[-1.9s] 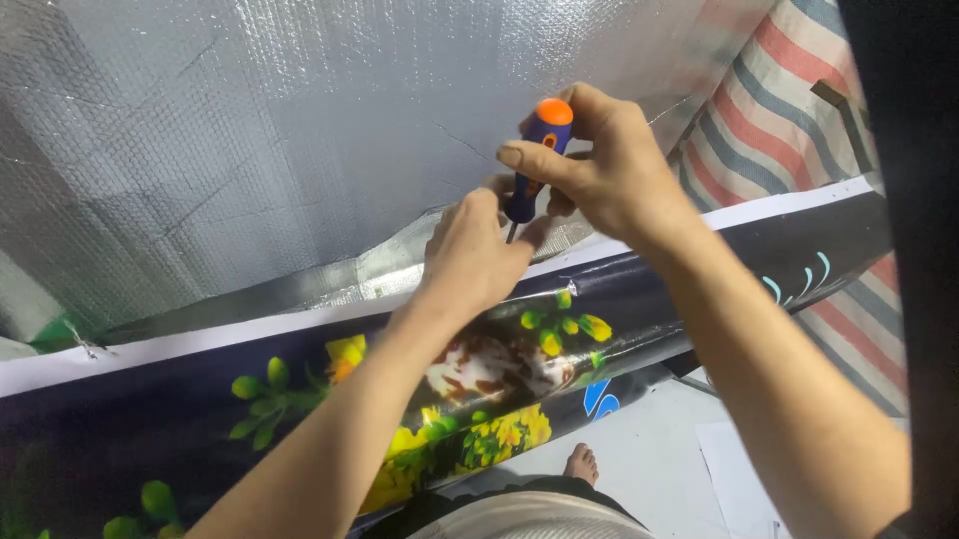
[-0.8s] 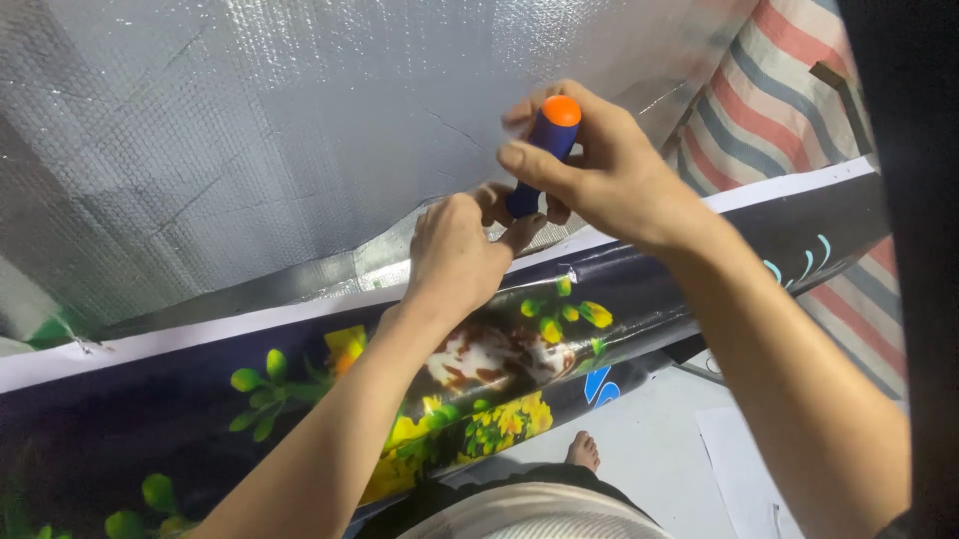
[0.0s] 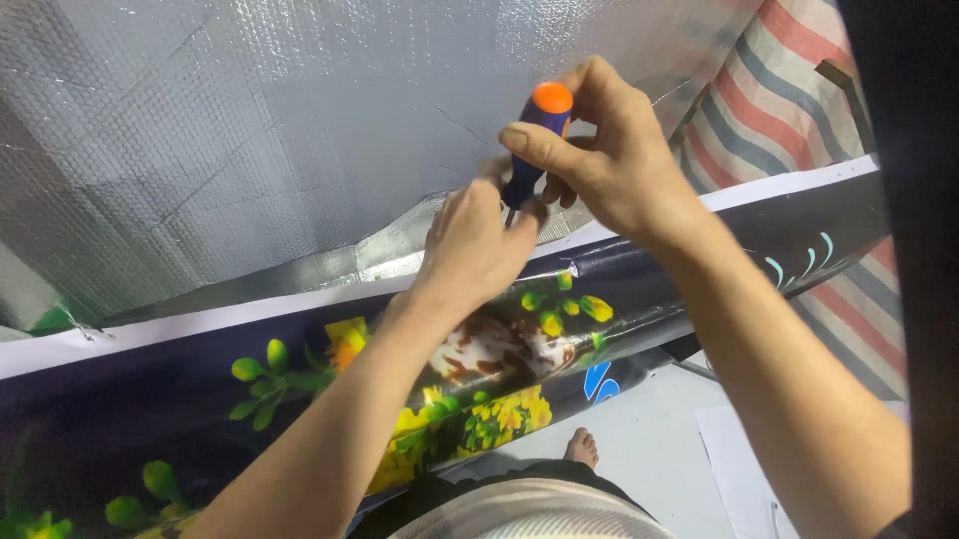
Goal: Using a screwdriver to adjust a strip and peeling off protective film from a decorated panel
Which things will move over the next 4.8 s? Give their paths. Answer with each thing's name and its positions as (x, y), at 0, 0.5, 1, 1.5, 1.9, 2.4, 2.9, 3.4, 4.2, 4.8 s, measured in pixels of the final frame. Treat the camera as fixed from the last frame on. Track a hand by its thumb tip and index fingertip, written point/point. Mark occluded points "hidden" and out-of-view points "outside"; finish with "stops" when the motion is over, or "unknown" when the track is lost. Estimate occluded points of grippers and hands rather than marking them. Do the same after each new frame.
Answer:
blue and orange screwdriver: (526, 168) (519, 171) (517, 168) (525, 163) (531, 165) (528, 167) (533, 166) (545, 156) (551, 172) (540, 182)
left hand: (547, 199)/(532, 174) (531, 205)/(527, 200) (529, 199)/(527, 207) (532, 193)/(539, 190) (537, 195)/(538, 186) (537, 198)/(525, 197) (470, 298)/(475, 316) (478, 293)/(492, 284) (489, 295)/(473, 319) (490, 280)/(489, 274)
right hand: (509, 135)/(555, 118) (515, 127)/(537, 105) (515, 124)/(525, 96) (519, 125)/(514, 102) (536, 126)/(506, 85) (514, 140)/(489, 94) (512, 119)/(525, 122) (539, 120)/(554, 97) (513, 132)/(582, 137) (521, 155)/(544, 121)

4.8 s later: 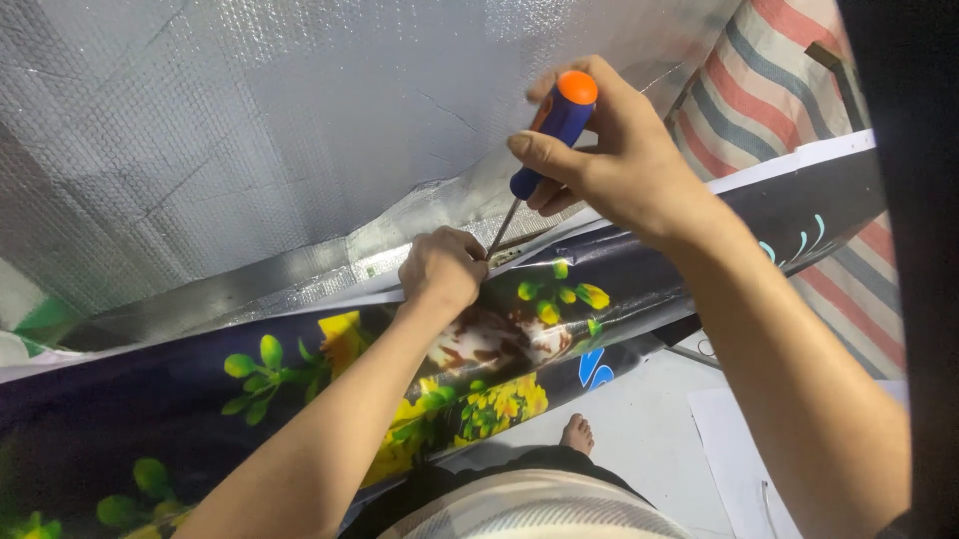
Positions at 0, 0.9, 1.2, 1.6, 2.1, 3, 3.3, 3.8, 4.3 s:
blue and orange screwdriver: (535, 168) (522, 161) (525, 167) (528, 159) (524, 152) (534, 155) (531, 160) (527, 162) (509, 160)
left hand: (484, 269)/(483, 263) (464, 266)/(477, 270) (471, 268)/(475, 268) (464, 277)/(465, 256) (486, 273)/(469, 259) (481, 270)/(474, 264) (473, 276)/(476, 288) (464, 274)/(475, 284) (463, 278)/(468, 282)
right hand: (515, 139)/(539, 104) (497, 129)/(523, 125) (495, 129)/(508, 107) (491, 116)/(556, 113) (485, 101)/(531, 123) (512, 99)/(563, 103) (522, 128)/(530, 110) (521, 128)/(506, 90) (506, 127)/(493, 84)

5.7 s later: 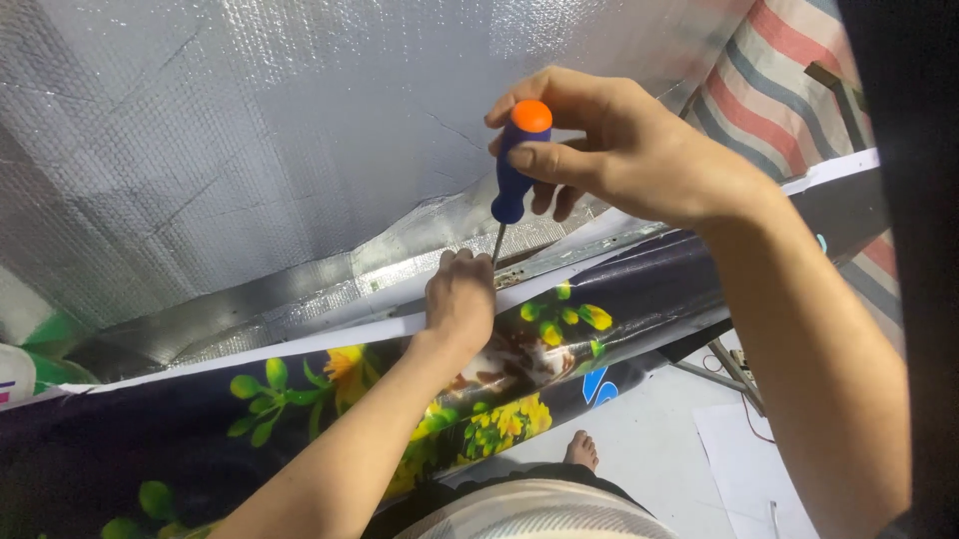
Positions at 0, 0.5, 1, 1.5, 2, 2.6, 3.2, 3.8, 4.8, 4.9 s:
blue and orange screwdriver: (512, 190) (521, 186) (550, 185) (593, 183) (532, 179) (497, 201) (516, 184) (514, 176) (536, 177) (537, 180)
left hand: (469, 297)/(480, 288) (475, 305)/(477, 279) (482, 287)/(486, 305) (491, 286)/(485, 271) (488, 279)/(481, 287) (486, 282)/(480, 281) (486, 283)/(482, 281) (486, 284)/(482, 292) (487, 292)/(479, 278) (485, 292)/(479, 277)
right hand: (516, 160)/(493, 130) (501, 146)/(525, 131) (521, 135)/(590, 130) (614, 123)/(628, 139) (516, 134)/(523, 126) (478, 192)/(483, 189) (482, 157)/(527, 146) (470, 141)/(525, 131) (513, 125)/(553, 118) (512, 137)/(535, 139)

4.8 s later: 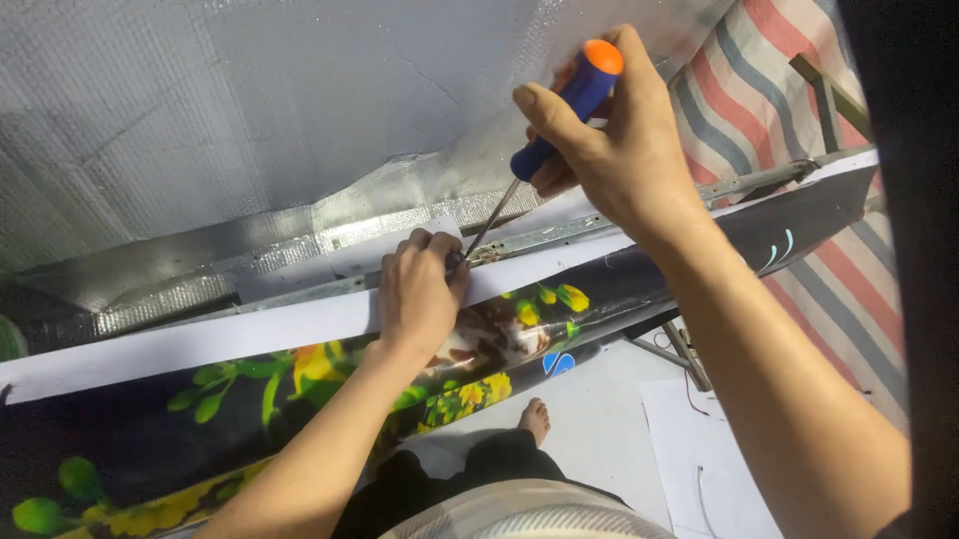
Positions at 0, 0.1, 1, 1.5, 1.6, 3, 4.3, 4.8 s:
blue and orange screwdriver: (539, 148) (540, 152) (581, 165) (691, 230) (617, 279) (583, 335) stops
left hand: (464, 266)/(457, 250) (462, 266)/(456, 250) (459, 275)/(461, 249) (471, 259)/(464, 258) (467, 266)/(463, 263) (470, 250)/(459, 253) (469, 266)/(480, 257) (471, 270)/(475, 264)
right hand: (520, 84)/(565, 81) (518, 97)/(541, 103) (562, 99)/(615, 139) (664, 237)/(648, 188) (609, 293)/(592, 252) (571, 357)/(573, 307) stops

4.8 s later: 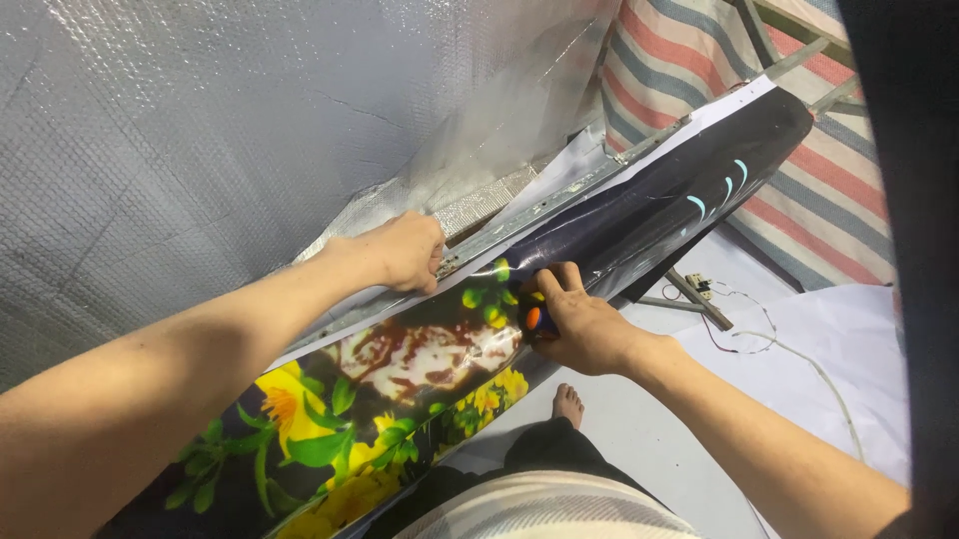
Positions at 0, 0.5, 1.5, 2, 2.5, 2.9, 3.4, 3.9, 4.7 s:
left hand: (429, 291)/(432, 284) (416, 276)/(421, 283) (420, 285)/(422, 286) (417, 277)/(419, 274) (423, 285)/(415, 286) (435, 284)/(414, 271) (424, 290)/(422, 272) (419, 279)/(426, 273) (418, 279)/(425, 282)

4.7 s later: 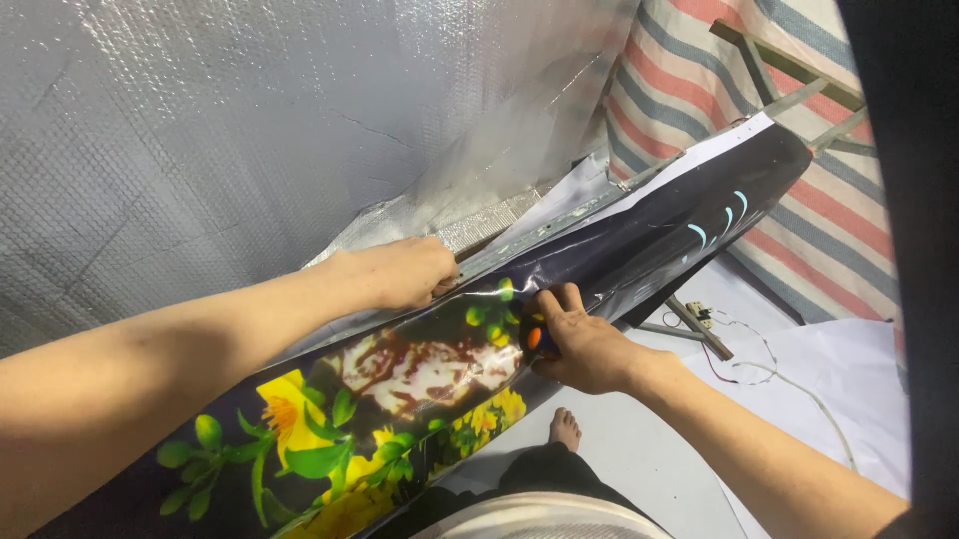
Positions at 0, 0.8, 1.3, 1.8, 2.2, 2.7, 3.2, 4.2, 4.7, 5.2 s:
blue and orange screwdriver: (547, 343) (549, 342) (548, 342) (548, 341) (548, 341) (549, 342) (548, 344) (549, 344) (549, 344) (574, 334)
left hand: (422, 293)/(429, 297) (428, 290)/(432, 289) (435, 305)/(428, 284) (441, 299)/(424, 282) (437, 278)/(429, 288) (425, 297)/(422, 288) (446, 296)/(416, 281) (426, 309)/(430, 286) (439, 297)/(414, 292) (433, 306)/(431, 297)
right hand: (539, 374)/(533, 318) (542, 373)/(535, 321) (537, 372)/(534, 317) (537, 373)/(531, 318) (539, 373)/(534, 318) (543, 372)/(536, 318) (541, 371)/(535, 318) (542, 372)/(536, 316) (543, 373)/(534, 318) (533, 347)/(539, 309)

